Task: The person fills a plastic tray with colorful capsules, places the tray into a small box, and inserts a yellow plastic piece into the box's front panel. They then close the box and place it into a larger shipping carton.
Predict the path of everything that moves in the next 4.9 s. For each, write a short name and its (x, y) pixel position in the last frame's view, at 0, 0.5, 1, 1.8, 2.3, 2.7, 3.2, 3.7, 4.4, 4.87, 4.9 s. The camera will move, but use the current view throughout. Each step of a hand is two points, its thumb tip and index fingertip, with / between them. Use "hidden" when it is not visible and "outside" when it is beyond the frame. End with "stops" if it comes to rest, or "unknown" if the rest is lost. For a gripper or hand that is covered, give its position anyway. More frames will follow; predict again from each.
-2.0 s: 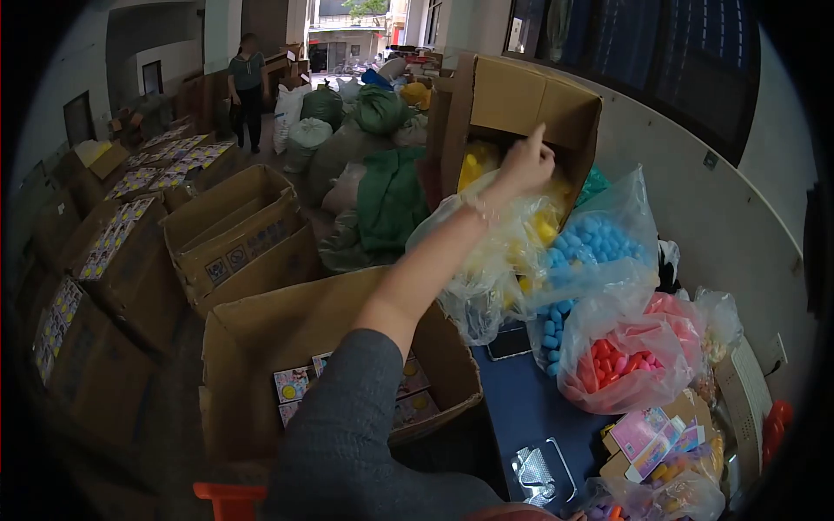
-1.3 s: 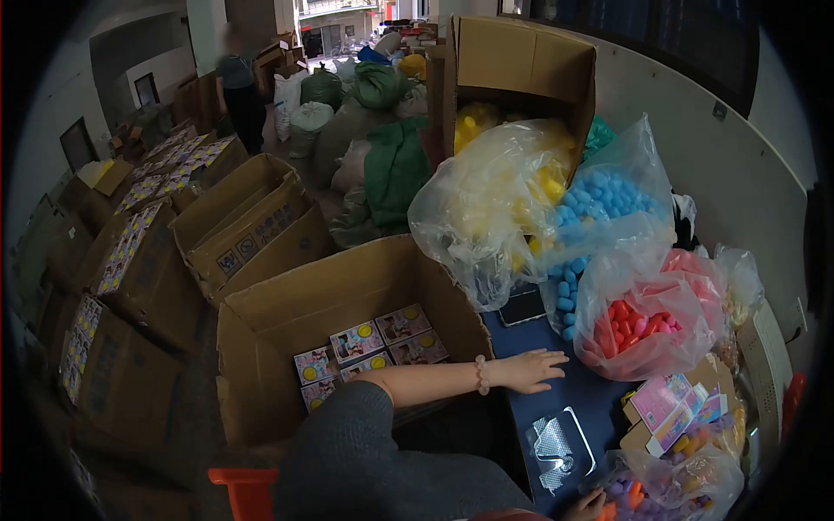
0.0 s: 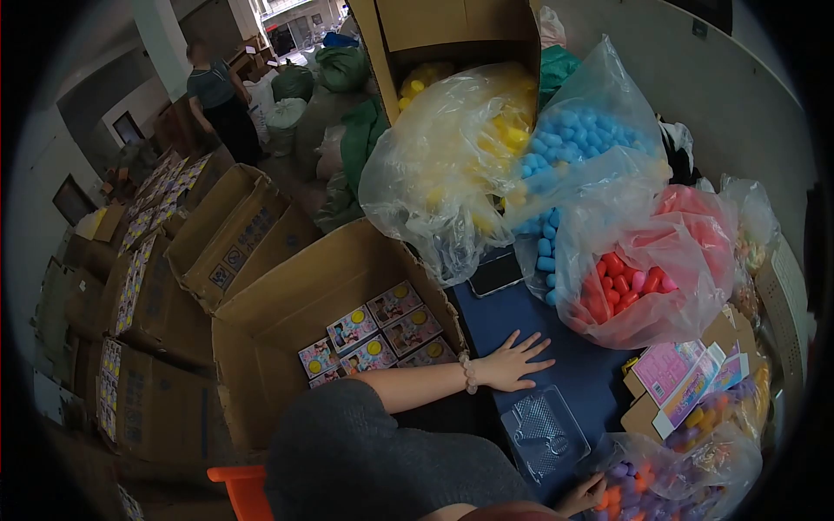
blue capsule: hidden hidden hidden hidden hidden hidden hidden hidden (560, 320) (549, 396) (550, 398)
pale yellow capsule: hidden hidden hidden hidden hidden (520, 215) hidden hidden (566, 343) (551, 413) (549, 412)

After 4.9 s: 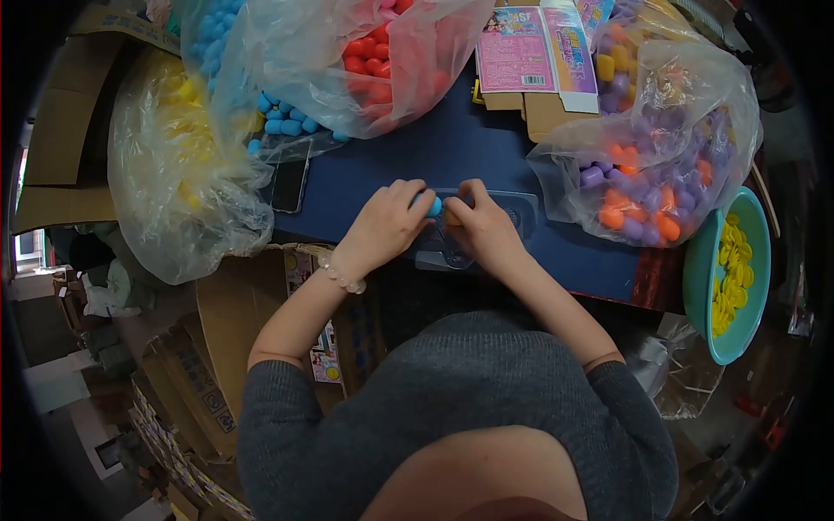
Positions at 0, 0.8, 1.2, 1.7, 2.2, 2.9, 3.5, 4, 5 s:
pale yellow capsule: (451, 216) (468, 208) stops
pink capsule: hidden hidden hidden (429, 148) (493, 207) (488, 209) stops
red capsule: hidden hidden hidden (409, 187) (460, 246) (465, 239) (468, 233) stops
orange capsule: hidden hidden hidden hidden hidden hidden hidden (618, 177) (432, 226)
purple capsule: hidden hidden hidden hidden hidden hidden hidden (603, 181) (413, 238)
left hand: (426, 219)/(426, 196) (380, 108)/(383, 92) (411, 51)/(412, 35) (432, 194)/(437, 178) (475, 257)/(474, 232) (536, 230)/(549, 217) (595, 159)/(629, 159) (605, 194)/(621, 164) (437, 240)/(427, 216)
right hand: (450, 233)/(448, 204) (472, 225)/(469, 194) (495, 225)/(501, 203) (480, 196)/(479, 160) (486, 217)/(506, 197) (634, 165)/(640, 166) (639, 134)/(641, 123) (617, 85)/(618, 70) (451, 271)/(469, 241)

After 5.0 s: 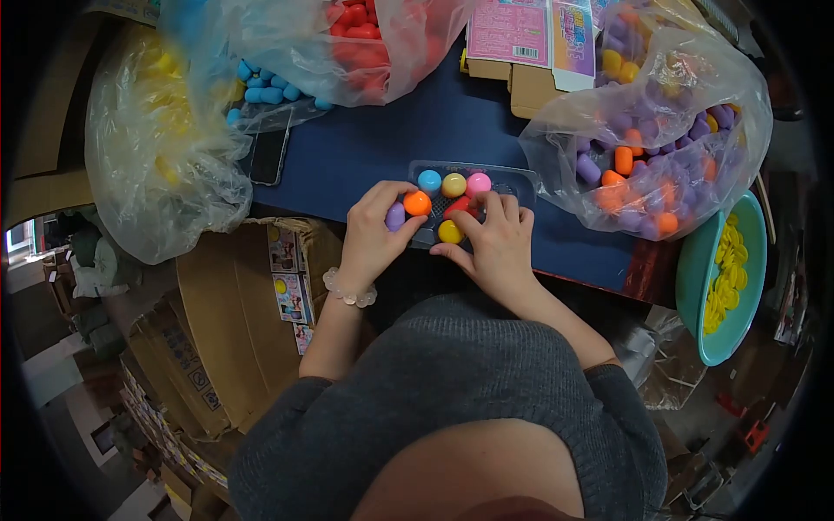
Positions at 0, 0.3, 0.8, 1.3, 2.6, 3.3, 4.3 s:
orange capsule: (417, 203) (427, 204) (433, 215) (437, 205) stops
purple capsule: (395, 216) (404, 211) (400, 215) (410, 209) stops
large yellow plastic cylinder: hidden hidden hidden hidden (213, 135) (487, 185) (499, 179)
small pink printed toy box: (532, 35) (532, 35) (532, 35) (532, 35) (532, 35) (532, 35) (676, 46)
left hand: (421, 218)/(411, 192) (431, 219)/(416, 197) (428, 213)/(411, 210) (410, 215)/(406, 197) (213, 144)/(213, 130) (450, 181)/(471, 122) (634, 58)/(619, 19)
right hand: (436, 253)/(456, 220) (438, 241)/(459, 215) (445, 256)/(454, 232) (456, 225)/(481, 198) (490, 227)/(509, 215) (490, 222)/(515, 159) (687, 214)/(800, 245)

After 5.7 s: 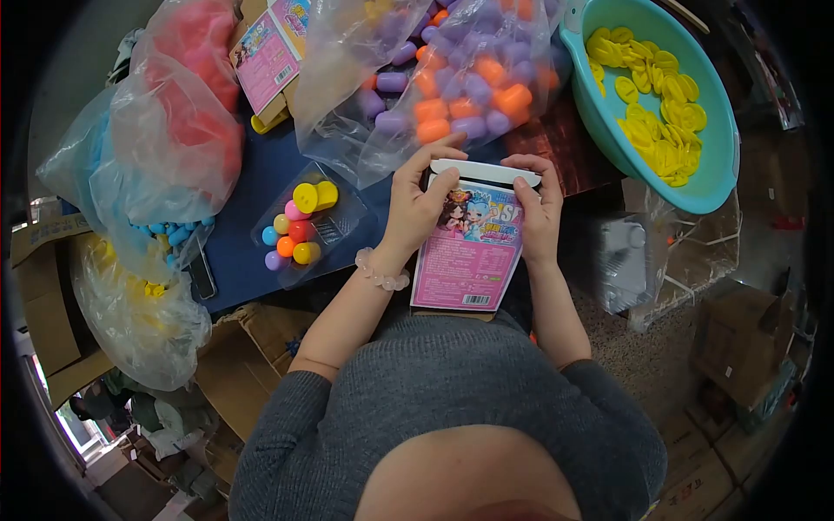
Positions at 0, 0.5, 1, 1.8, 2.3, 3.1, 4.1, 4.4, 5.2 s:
clear plastic tray: (310, 227) (310, 227) (310, 227) (303, 236) (312, 245) hidden hidden hidden hidden
blue capsule: (271, 236) (271, 236) (271, 236) (268, 239) (258, 246) (243, 256) stops
pale yellow capsule: (283, 224) (283, 224) (283, 224) (276, 230) (284, 229) (243, 261) hidden hidden hidden
pink capsule: (294, 210) (294, 210) (294, 210) (292, 208) (310, 221) hidden hidden hidden hidden
orange capsule: (285, 246) (285, 246) (285, 246) (281, 250) (292, 248) (246, 274) stops
purple capsule: (275, 259) (275, 259) (275, 259) (269, 262) (258, 271) (242, 285) stops
small pink printed toy box: (469, 241) (450, 246) (183, 338) (206, 305) (248, 277) (278, 264) (290, 234) stops
left hand: (453, 167)/(459, 151) (447, 233)/(430, 211) (176, 433)/(147, 437) (221, 291)/(211, 268) (268, 282)/(247, 243) (327, 276)/(291, 215) (301, 280)/(278, 230) (301, 282)/(278, 229) (310, 283)/(282, 240)
right hand: (518, 178)/(507, 173) (532, 246)/(534, 159) (243, 332)/(218, 316) (325, 259)/(264, 222) (330, 272)/(282, 214) (328, 218)/(329, 211) (397, 168)/(396, 159) (647, 92)/(653, 77) (657, 134)/(660, 140)

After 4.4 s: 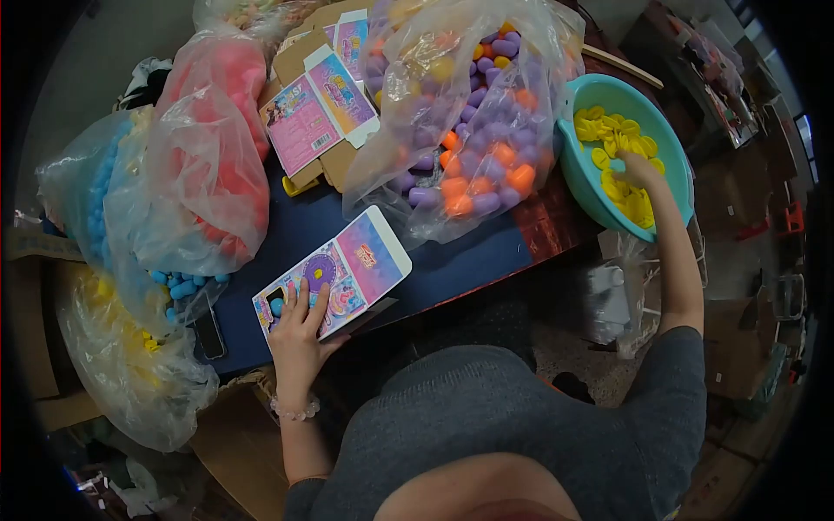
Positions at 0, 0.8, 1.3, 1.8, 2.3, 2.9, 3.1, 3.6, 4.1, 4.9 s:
small pink printed toy box: (317, 287) (317, 287) (317, 287) (319, 291) (312, 278) (326, 315) (338, 314) (331, 305) (303, 297) (330, 313)
yellow plastic disc knob: hidden hidden (459, 181) (343, 271) (316, 230) (327, 293) (329, 295) (323, 287) hidden hidden
left hand: (340, 339)/(326, 286) (348, 340)/(329, 297) (343, 340)/(328, 299) (324, 330)/(309, 295) (303, 307)/(288, 263) (322, 318)/(289, 295) (322, 293)/(313, 263) (337, 341)/(304, 259) (259, 326)/(262, 286) (324, 363)/(273, 314)
right hand: (615, 157)/(620, 143) (625, 190)/(628, 194) (469, 182)/(468, 175) (351, 271)/(341, 260) (310, 227)/(309, 227) (342, 290)/(325, 285) (336, 299)/(328, 290) (335, 281)/(320, 269) (284, 256)/(263, 232) (344, 343)/(301, 309)

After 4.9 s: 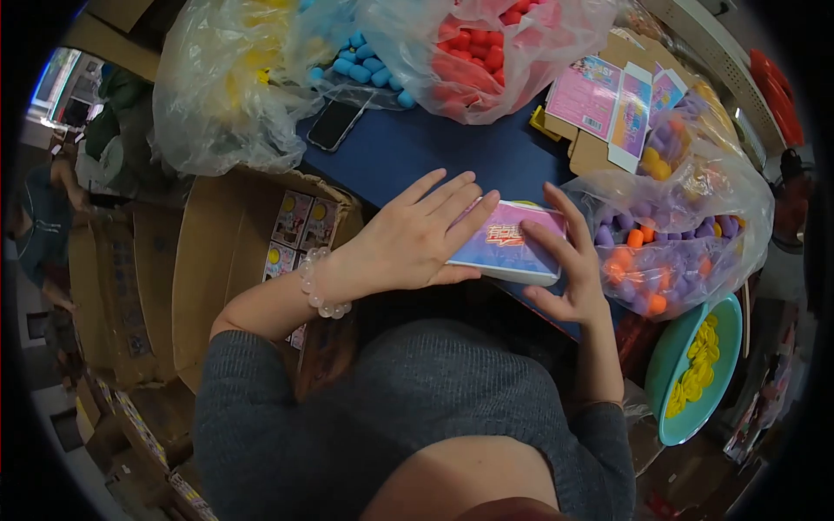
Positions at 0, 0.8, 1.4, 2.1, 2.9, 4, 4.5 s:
small pink printed toy box: (503, 241) (492, 251) (291, 332) (272, 266) hidden hidden hidden
yellow plastic disc knob: hidden hidden (284, 310) (265, 250) hidden hidden hidden
pink capsule with toy inside: hidden hidden hidden hidden (524, 15) (570, 252) (636, 306)
left hand: (476, 276)/(493, 198) (455, 291)/(447, 226) (262, 333)/(275, 330) (290, 264)/(276, 255) (527, 28)/(522, 12) (546, 214)/(554, 244) (630, 268)/(631, 291)
right hand: (524, 285)/(526, 226) (533, 257)/(502, 249) (321, 287)/(278, 267) (509, 205)/(495, 178) (564, 266)/(563, 250) (604, 262)/(581, 233) (660, 328)/(651, 302)

